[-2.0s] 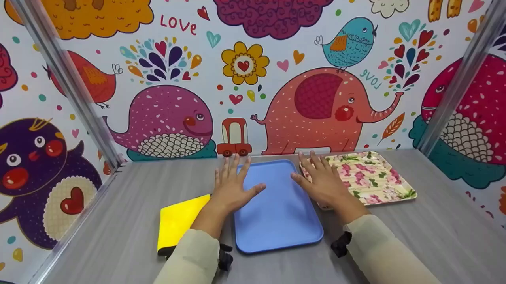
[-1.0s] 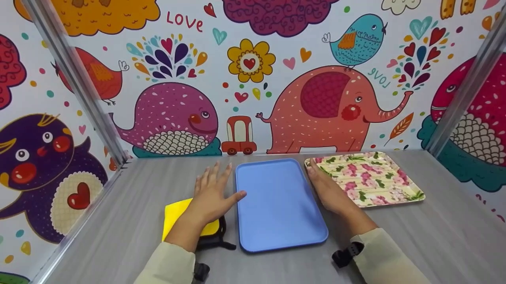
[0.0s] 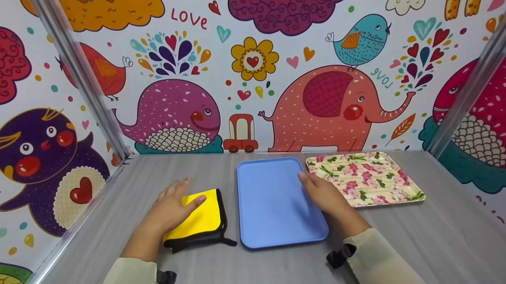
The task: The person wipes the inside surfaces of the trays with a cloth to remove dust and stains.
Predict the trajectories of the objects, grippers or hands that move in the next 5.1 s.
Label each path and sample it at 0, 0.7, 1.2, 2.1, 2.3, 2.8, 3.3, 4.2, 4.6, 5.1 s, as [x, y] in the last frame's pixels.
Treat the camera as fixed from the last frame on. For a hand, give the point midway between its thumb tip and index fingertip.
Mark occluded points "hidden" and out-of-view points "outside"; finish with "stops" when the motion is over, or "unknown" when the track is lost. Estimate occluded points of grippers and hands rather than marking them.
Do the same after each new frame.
yellow cloth with black trim: [195, 218] [195, 218] [195, 218] [196, 218] [196, 218] [197, 217] [200, 215] [201, 215] [202, 211] [200, 203]
blue plastic tray: [279, 202] [279, 202] [279, 202] [277, 202] [278, 202] [278, 201] [276, 201] [276, 198] [277, 194] [279, 187]
left hand: [198, 190] [185, 199] [174, 208] [176, 206] [177, 205] [178, 201] [186, 202] [190, 203] [190, 199] [186, 189]
right hand: [302, 174] [301, 185] [306, 196] [315, 205] [315, 206] [315, 202] [310, 201] [306, 192] [306, 189] [309, 184]

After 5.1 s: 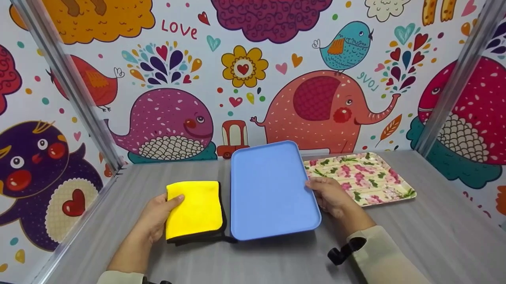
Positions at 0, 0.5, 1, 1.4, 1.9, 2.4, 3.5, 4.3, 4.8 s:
yellow cloth with black trim: [195, 210] [194, 205] [193, 200] [191, 192] [200, 170] [208, 156] [225, 151] stops
blue plastic tray: [273, 191] [273, 187] [272, 184] [272, 184] [269, 186] [267, 187] [265, 189] stops
left hand: [181, 197] [178, 192] [173, 186] [177, 184] [190, 163] [202, 149] [237, 159] stops

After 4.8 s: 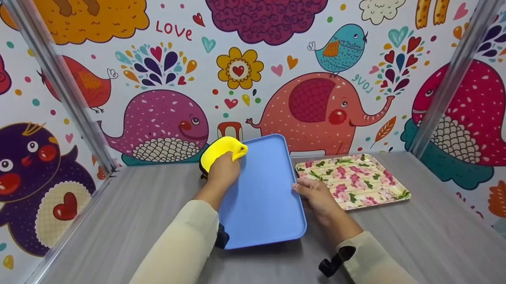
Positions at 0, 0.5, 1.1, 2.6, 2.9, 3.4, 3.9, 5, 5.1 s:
yellow cloth with black trim: [222, 154] [227, 152] [239, 149] [260, 148] [263, 151] [261, 156] [257, 156] [245, 157] [243, 158]
left hand: [237, 160] [245, 160] [257, 159] [276, 167] [272, 169] [269, 172] [264, 173] [251, 175] [249, 174]

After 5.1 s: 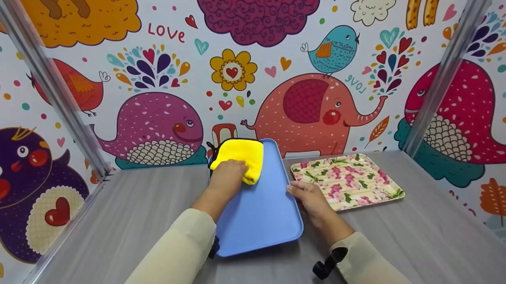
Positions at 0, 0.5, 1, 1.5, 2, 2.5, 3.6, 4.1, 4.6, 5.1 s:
yellow cloth with black trim: [238, 160] [232, 161] [226, 162] [220, 163] [222, 161] [224, 161] [236, 161] [251, 159] [261, 160] [264, 161]
left hand: [244, 176] [238, 177] [231, 177] [227, 179] [229, 177] [231, 177] [245, 173] [259, 171] [268, 172] [272, 175]

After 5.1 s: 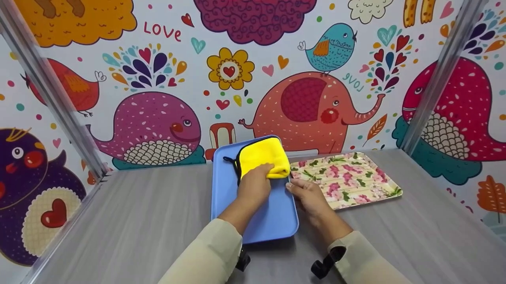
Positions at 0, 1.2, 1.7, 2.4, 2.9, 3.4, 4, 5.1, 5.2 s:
yellow cloth with black trim: [262, 160] [260, 164] [252, 164] [246, 165] [241, 166] [234, 167] [231, 166] [235, 168] [236, 168]
left hand: [270, 174] [269, 179] [260, 182] [254, 183] [248, 184] [240, 184] [237, 183] [248, 184] [249, 184]

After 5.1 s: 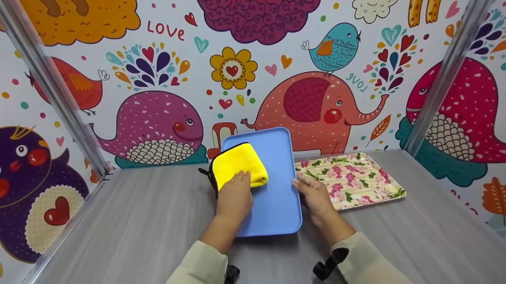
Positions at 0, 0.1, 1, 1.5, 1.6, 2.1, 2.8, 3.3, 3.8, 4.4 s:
yellow cloth with black trim: [237, 168] [238, 168] [252, 169] [259, 171] [261, 172] [262, 174] [262, 175] [255, 174] [248, 174] [243, 174]
left hand: [250, 184] [251, 184] [263, 185] [270, 189] [270, 189] [273, 191] [271, 193] [264, 193] [257, 192] [253, 192]

